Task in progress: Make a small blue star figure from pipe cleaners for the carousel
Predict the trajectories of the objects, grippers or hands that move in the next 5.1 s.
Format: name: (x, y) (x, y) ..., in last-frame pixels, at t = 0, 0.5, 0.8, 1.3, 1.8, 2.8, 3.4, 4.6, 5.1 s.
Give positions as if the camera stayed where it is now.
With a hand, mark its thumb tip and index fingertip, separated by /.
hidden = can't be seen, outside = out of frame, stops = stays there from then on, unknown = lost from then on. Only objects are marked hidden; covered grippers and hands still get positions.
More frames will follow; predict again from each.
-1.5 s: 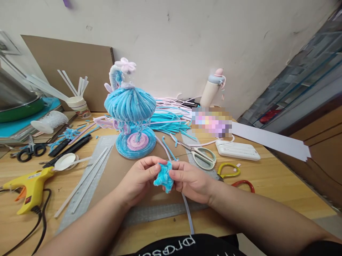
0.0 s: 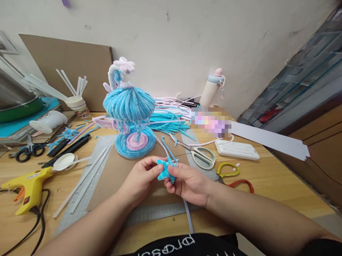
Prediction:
small blue pipe cleaner star: (167, 170) (161, 166) (163, 166) (166, 173) (168, 163) (162, 158) (160, 158) (167, 163) (169, 163)
left hand: (165, 164)/(167, 163) (156, 154)/(162, 153) (160, 158)/(160, 157) (167, 170)/(169, 166) (161, 162)/(158, 156) (163, 163)/(164, 160) (158, 160)/(155, 156) (150, 154)/(151, 154) (164, 162)/(165, 164)
right hand: (168, 166)/(164, 171) (168, 158)/(164, 166) (168, 163)/(162, 165) (166, 170)/(162, 173) (165, 169)/(163, 166) (168, 160)/(167, 159) (166, 161)/(166, 157) (167, 161)/(163, 153) (173, 166)/(160, 166)

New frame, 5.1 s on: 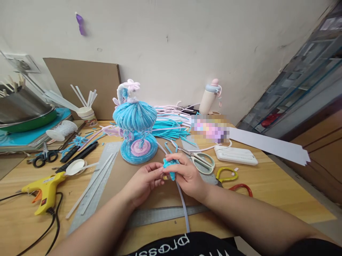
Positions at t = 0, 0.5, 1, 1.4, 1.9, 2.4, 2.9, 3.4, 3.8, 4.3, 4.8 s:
small blue pipe cleaner star: (170, 168) (164, 160) (164, 160) (162, 165) (162, 166) (161, 169) (162, 165) (163, 165) stops
left hand: (166, 167)/(167, 169) (163, 165)/(161, 165) (163, 166)/(160, 166) (163, 164)/(164, 167) (160, 162)/(161, 166) (159, 162)/(159, 169) (157, 159)/(160, 166) (157, 160)/(156, 171) (160, 160)/(160, 169) (157, 161)/(159, 160) (163, 163)/(162, 158)
right hand: (174, 171)/(162, 170) (170, 160)/(167, 162) (166, 167)/(165, 165) (166, 168)/(168, 167) (167, 162)/(167, 163) (166, 165)/(165, 166) (171, 158)/(167, 160) (171, 157)/(169, 158) (167, 166)/(167, 168) (169, 163)/(169, 166) (167, 167)/(167, 167)

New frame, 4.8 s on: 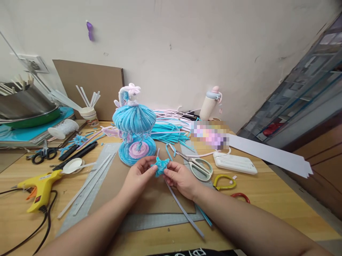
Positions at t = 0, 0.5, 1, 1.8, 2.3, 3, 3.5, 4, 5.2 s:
small blue pipe cleaner star: (161, 166) (154, 164) (152, 165) (154, 169) (155, 171) (156, 170) (157, 170) stops
long blue pipe cleaner: hidden hidden hidden hidden (170, 127) (175, 112) (240, 80) (249, 132) (181, 187)
left hand: (159, 166)/(159, 162) (156, 164)/(155, 168) (155, 163)/(154, 166) (159, 166)/(156, 174) (161, 167)/(158, 174) (160, 168)/(158, 173) (158, 169)/(158, 168) (157, 170)/(158, 163) (161, 171)/(160, 163)
right hand: (163, 170)/(164, 171) (179, 155)/(180, 153) (177, 141)/(172, 142) (166, 132)/(165, 132) (167, 128)/(167, 129) (174, 114)/(171, 113) (244, 83)/(242, 77) (207, 144)/(203, 134) (163, 168)/(165, 168)

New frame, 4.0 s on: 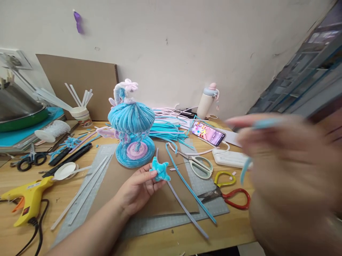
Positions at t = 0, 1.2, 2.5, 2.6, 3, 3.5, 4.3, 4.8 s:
long blue pipe cleaner: (259, 128) (185, 187) (184, 191) (184, 191) (190, 191) (190, 191) (190, 191) (192, 193)
left hand: (159, 171)/(159, 164) (162, 172)/(161, 164) (163, 172)/(159, 168) (160, 169)/(158, 169) (165, 177)/(162, 175) (160, 169)/(158, 166) (163, 175)/(161, 168) (164, 176)/(161, 172)
right hand: (213, 142)/(208, 132) (165, 169)/(167, 168) (165, 174)/(165, 168) (168, 167)/(166, 166) (167, 168)/(166, 166) (169, 163)/(166, 166) (170, 166)/(169, 168) (168, 168)/(167, 170)

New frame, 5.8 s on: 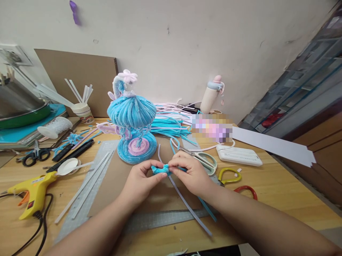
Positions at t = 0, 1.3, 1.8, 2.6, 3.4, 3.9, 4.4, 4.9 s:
small blue pipe cleaner star: (161, 170) (157, 180) (159, 183) (158, 179) (159, 179) (159, 177) (157, 174) (161, 180)
long blue pipe cleaner: (192, 178) (195, 149) (242, 208) (177, 124) (164, 141) (169, 139) (184, 132) (169, 133)
left hand: (167, 173)/(164, 168) (159, 168)/(158, 168) (164, 174)/(163, 172) (162, 181)/(165, 181) (164, 181)/(166, 179) (164, 180)/(164, 174) (165, 178)/(164, 178) (167, 183)/(167, 188)
right hand: (170, 167)/(167, 170) (170, 173)/(167, 170) (170, 177)/(164, 177) (168, 177)/(170, 180) (167, 180)/(171, 179) (166, 177)/(171, 178) (165, 176)/(168, 176) (168, 183)/(169, 183)

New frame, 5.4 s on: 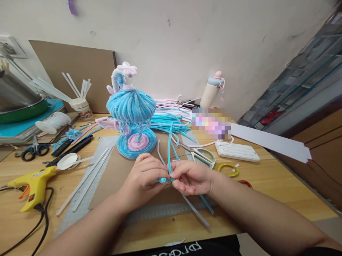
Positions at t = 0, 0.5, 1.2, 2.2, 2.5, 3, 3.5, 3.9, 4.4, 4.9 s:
small blue pipe cleaner star: (165, 180) (160, 173) (161, 171) (162, 171) (160, 169) (161, 167) (162, 170) (163, 168) (164, 170) (163, 179)
long blue pipe cleaner: (169, 146) (169, 141) (177, 144) (178, 143) (180, 142) (187, 144) (188, 146) (189, 148) (191, 146) (194, 150)
left hand: (169, 179)/(171, 181) (166, 175)/(167, 174) (167, 178)/(165, 175) (164, 173)/(167, 174) (168, 175)/(165, 171) (166, 170)/(162, 167) (166, 167)/(164, 162) (166, 164)/(162, 159) (168, 169)/(163, 159) (167, 172)/(170, 170)
right hand: (172, 177)/(170, 177) (168, 174)/(175, 169) (170, 172)/(167, 173) (168, 174)/(167, 172) (169, 172)/(167, 175) (167, 167)/(166, 167) (167, 167)/(166, 170) (167, 172)/(164, 162) (167, 165)/(168, 166) (168, 171)/(165, 171)

